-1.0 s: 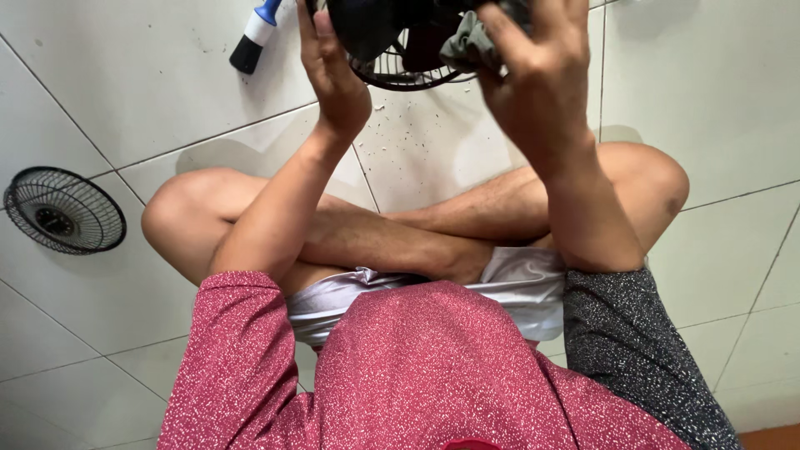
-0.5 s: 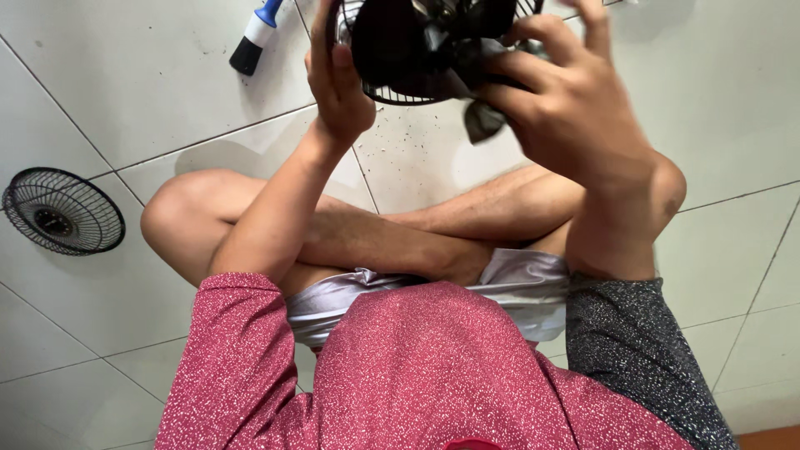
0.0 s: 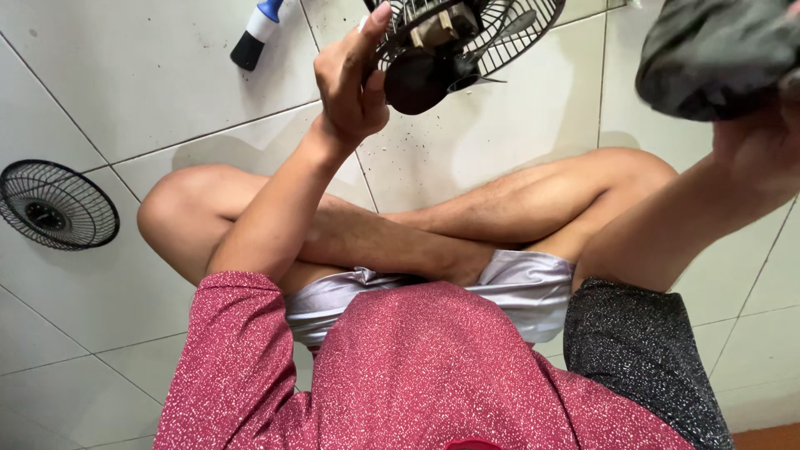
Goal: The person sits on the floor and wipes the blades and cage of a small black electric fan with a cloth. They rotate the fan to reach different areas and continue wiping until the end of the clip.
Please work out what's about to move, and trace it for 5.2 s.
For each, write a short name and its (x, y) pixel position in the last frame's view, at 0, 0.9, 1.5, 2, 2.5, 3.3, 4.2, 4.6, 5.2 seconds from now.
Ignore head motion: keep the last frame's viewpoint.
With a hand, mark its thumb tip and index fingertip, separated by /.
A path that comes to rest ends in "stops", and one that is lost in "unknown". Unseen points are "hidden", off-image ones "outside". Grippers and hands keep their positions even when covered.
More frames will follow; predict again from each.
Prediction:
small black electric fan: (450, 37) (436, 39) (413, 48) (417, 54) (427, 55) (440, 51) stops
grey-green cloth: (715, 60) (641, 63) (563, 62) (525, 43) (502, 46) (551, 65) (482, 55) (499, 77) (483, 87)
left hand: (376, 68)/(378, 9) (352, 59)/outside (312, 38)/outside (334, 50)/outside (345, 34)/outside (379, 64)/(385, 4) (423, 66)/(430, 15) (422, 69)/(432, 17) (430, 78)/(444, 24)
right hand: (697, 73)/(712, 38) (650, 51)/(672, 17) (591, 64)/(610, 12) (501, 85)/(507, 42) (514, 87)/(498, 21) (570, 99)/(574, 55) (471, 119)/(454, 71) (518, 134)/(509, 73) (487, 121)/(464, 45)

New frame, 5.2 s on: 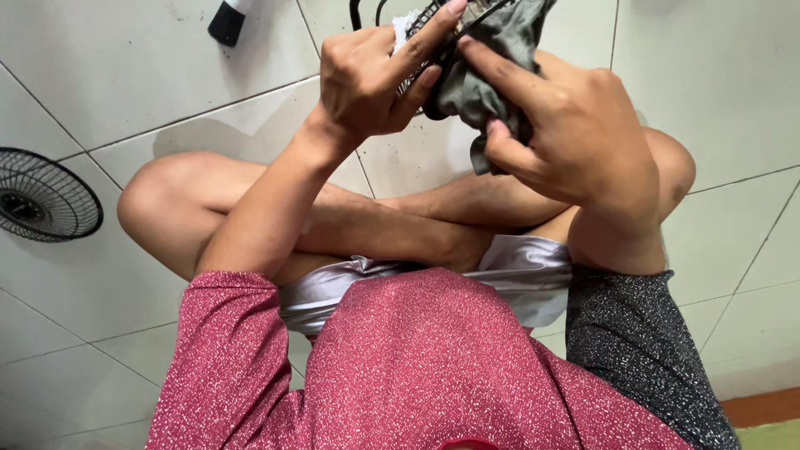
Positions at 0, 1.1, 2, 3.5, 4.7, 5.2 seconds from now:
small black electric fan: (440, 35) (454, 32) (474, 56) (479, 66) (471, 56) (471, 42)
grey-green cloth: (494, 77) (478, 61) (546, 109) (467, 139) (497, 113) (497, 102)
left hand: (435, 65)/(452, 5) (431, 72)/(457, 25) (419, 78)/(437, 36) (409, 91)/(428, 52) (417, 86)/(433, 48) (413, 77)/(428, 37)
right hand: (496, 114)/(475, 30) (493, 92)/(488, 35) (569, 111)/(552, 80) (495, 201)/(466, 168) (503, 134)/(529, 52) (500, 125)/(522, 37)

